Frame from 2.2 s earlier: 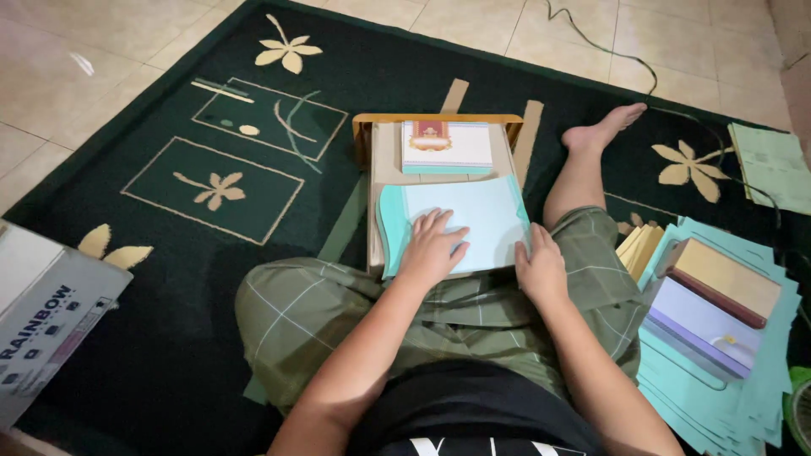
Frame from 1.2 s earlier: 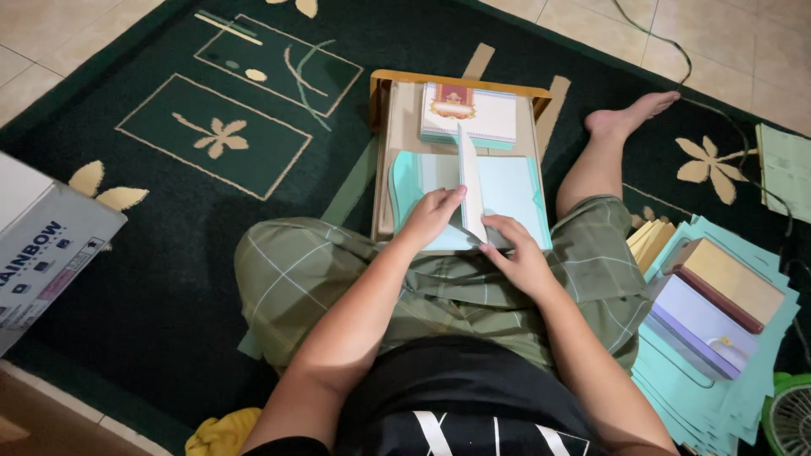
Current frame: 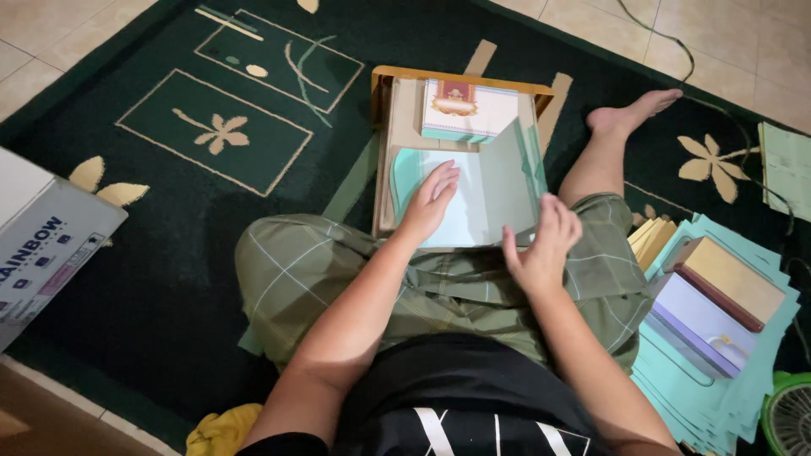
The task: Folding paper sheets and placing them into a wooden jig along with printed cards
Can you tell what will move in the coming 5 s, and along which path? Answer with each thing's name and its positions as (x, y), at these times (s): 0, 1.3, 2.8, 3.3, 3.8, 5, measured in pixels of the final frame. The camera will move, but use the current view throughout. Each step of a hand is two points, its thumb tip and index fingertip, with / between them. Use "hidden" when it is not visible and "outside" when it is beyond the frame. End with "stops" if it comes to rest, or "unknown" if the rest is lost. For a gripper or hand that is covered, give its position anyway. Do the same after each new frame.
teal and white printed card sheet: (471, 193) (447, 200) (458, 203) (459, 204) (449, 204) (444, 207)
left hand: (453, 187)/(450, 161) (454, 204)/(451, 179) (461, 168)/(459, 164) (451, 195)/(448, 165) (465, 210)/(459, 183) (459, 211)/(452, 181)
right hand: (504, 230)/(544, 196) (478, 214)/(473, 189) (553, 189)/(540, 173) (495, 211)/(504, 181) (483, 218)/(469, 196) (479, 230)/(467, 201)

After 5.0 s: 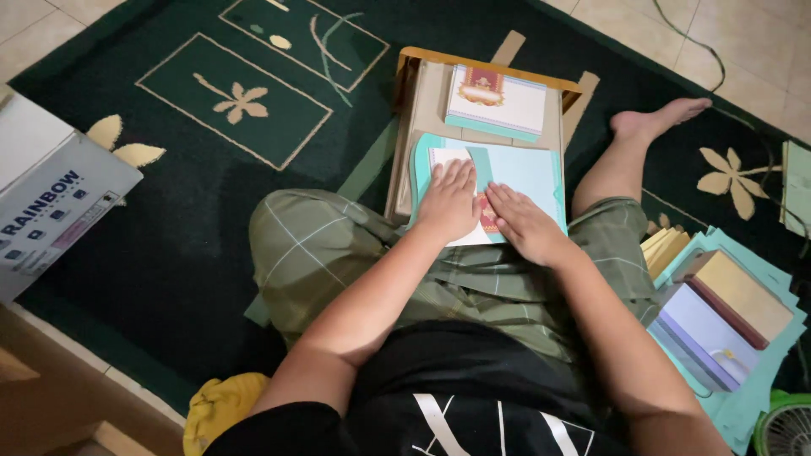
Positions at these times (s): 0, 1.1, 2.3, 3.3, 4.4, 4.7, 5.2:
teal and white printed card sheet: (464, 196) (479, 196) (466, 196) (465, 197) (476, 176) (532, 168) (501, 89)
left hand: (478, 201)/(473, 170) (483, 199)/(497, 205) (473, 192)/(466, 165) (465, 188)/(454, 161) (468, 209)/(465, 211) (489, 172)/(487, 160) (476, 115)/(456, 83)
right hand: (497, 222)/(487, 192) (534, 213)/(515, 193) (483, 191)/(478, 163) (490, 212)/(487, 181) (563, 210)/(533, 193) (551, 198)/(553, 188) (531, 117)/(542, 111)

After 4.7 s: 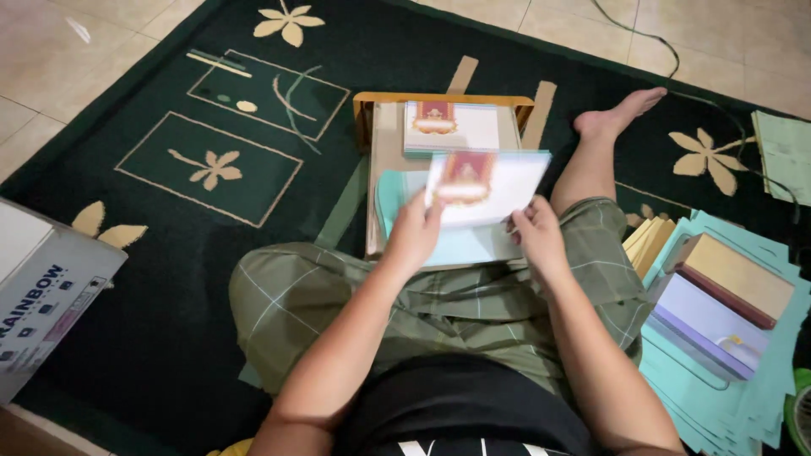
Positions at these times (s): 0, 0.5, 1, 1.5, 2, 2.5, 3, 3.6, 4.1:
teal and white printed card sheet: (485, 189) (450, 118) (450, 126) stops
teal and white printed card sheet: (456, 238) (456, 238) (456, 238) (470, 205) (431, 213) (425, 212) (416, 221) (438, 232) (429, 229)
left hand: (439, 202)/(438, 189) (431, 144)/(406, 117) (476, 231)/(476, 206) (472, 233)/(471, 215) (458, 201)/(465, 206) (446, 204)/(448, 202) (429, 204)/(394, 171) (442, 217)/(434, 191) (449, 220)/(436, 192)
right hand: (516, 212)/(516, 201) (487, 136)/(497, 128) (510, 223)/(544, 196) (513, 221)/(511, 204) (468, 256)/(465, 223) (468, 255)/(464, 220) (468, 248)/(460, 233) (443, 205)/(445, 178) (454, 220)/(452, 191)

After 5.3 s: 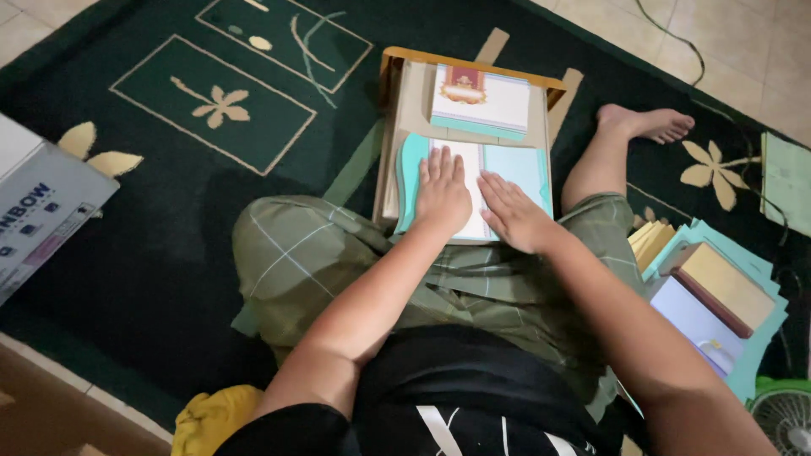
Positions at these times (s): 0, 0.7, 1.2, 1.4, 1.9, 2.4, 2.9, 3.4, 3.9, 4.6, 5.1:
teal and white printed card sheet: (455, 193) (458, 189) (466, 198) (493, 178) (463, 195) (451, 200) (451, 201) (451, 202) (452, 201) (466, 199) (469, 200)
left hand: (460, 186)/(458, 158) (485, 199)/(497, 191) (497, 183)/(497, 177) (467, 129)/(462, 120) (473, 193)/(475, 173) (467, 194)/(460, 166) (465, 197)/(452, 165) (463, 195)/(450, 165) (455, 194)/(451, 167) (465, 213)/(487, 204) (471, 209)/(482, 204)
right hand: (483, 214)/(480, 183) (536, 191)/(540, 168) (555, 193)/(545, 177) (556, 193)/(541, 180) (499, 205)/(502, 189) (479, 211)/(468, 183) (485, 223)/(475, 193) (467, 194)/(462, 164) (469, 191)/(462, 162) (536, 186)/(517, 181) (522, 198)/(502, 198)

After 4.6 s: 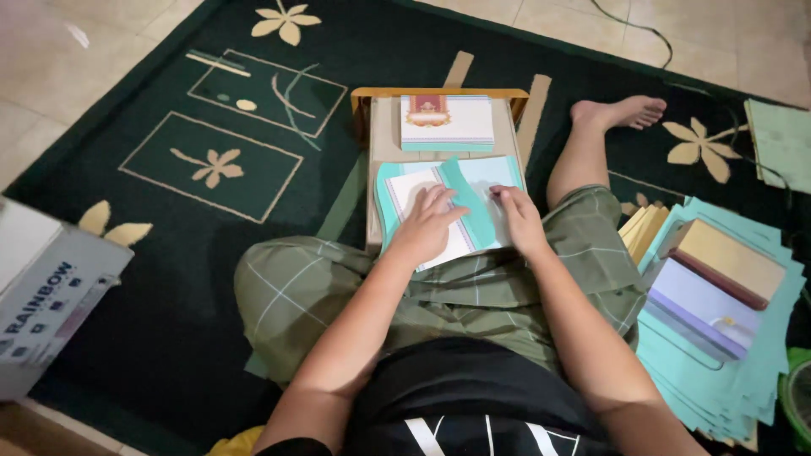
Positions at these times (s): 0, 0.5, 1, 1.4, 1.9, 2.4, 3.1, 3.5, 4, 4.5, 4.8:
teal and white printed card sheet: (440, 213) (439, 213) (432, 216) (434, 216) (432, 217) (428, 218) (477, 193) (457, 120) (445, 114) stops
left hand: (443, 226)/(463, 214) (445, 221)/(454, 215) (451, 215)/(431, 183) (437, 210)/(420, 183) (427, 205)/(407, 181) (432, 212)/(410, 184) (437, 207)/(442, 198) (429, 125)/(409, 118) (478, 219)/(473, 195) (476, 222)/(465, 194) (475, 222)/(466, 196)
right hand: (505, 189)/(489, 188) (492, 203)/(476, 206) (466, 236)/(462, 208) (438, 211)/(426, 184) (449, 235)/(437, 204) (438, 215)/(434, 187) (504, 204)/(508, 179) (494, 137)/(499, 122) (502, 207)/(521, 181) (504, 222)/(525, 205) (515, 211)/(534, 198)

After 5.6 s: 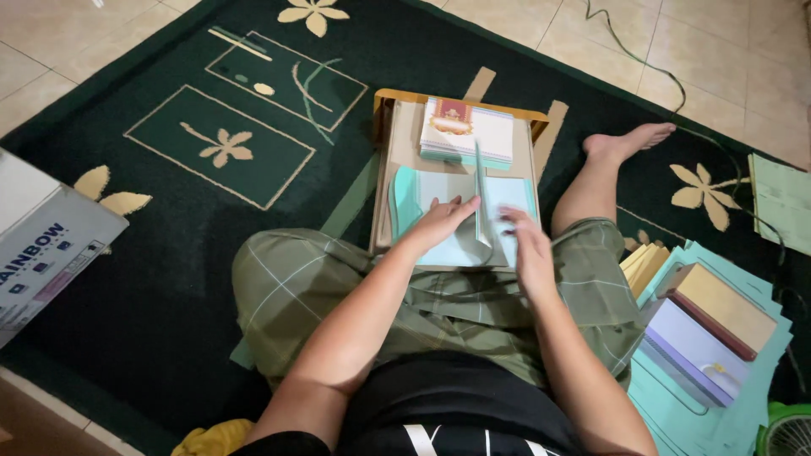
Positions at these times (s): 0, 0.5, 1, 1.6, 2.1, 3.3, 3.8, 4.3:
teal and white printed card sheet: (469, 209) (443, 218) (447, 218) (447, 217) (445, 218) (440, 227) (454, 217) (444, 219)
left hand: (481, 193)/(472, 210) (441, 193)/(433, 153) (450, 217)/(445, 191) (445, 213)/(436, 187) (442, 212)/(436, 186) (463, 195)/(460, 195) (441, 213)/(436, 179) (466, 223)/(461, 199)
right hand: (522, 220)/(500, 211) (471, 253)/(466, 231) (454, 206)/(455, 181) (465, 228)/(458, 195) (475, 250)/(462, 218) (536, 209)/(524, 192) (483, 231)/(492, 198) (482, 235)/(473, 233)

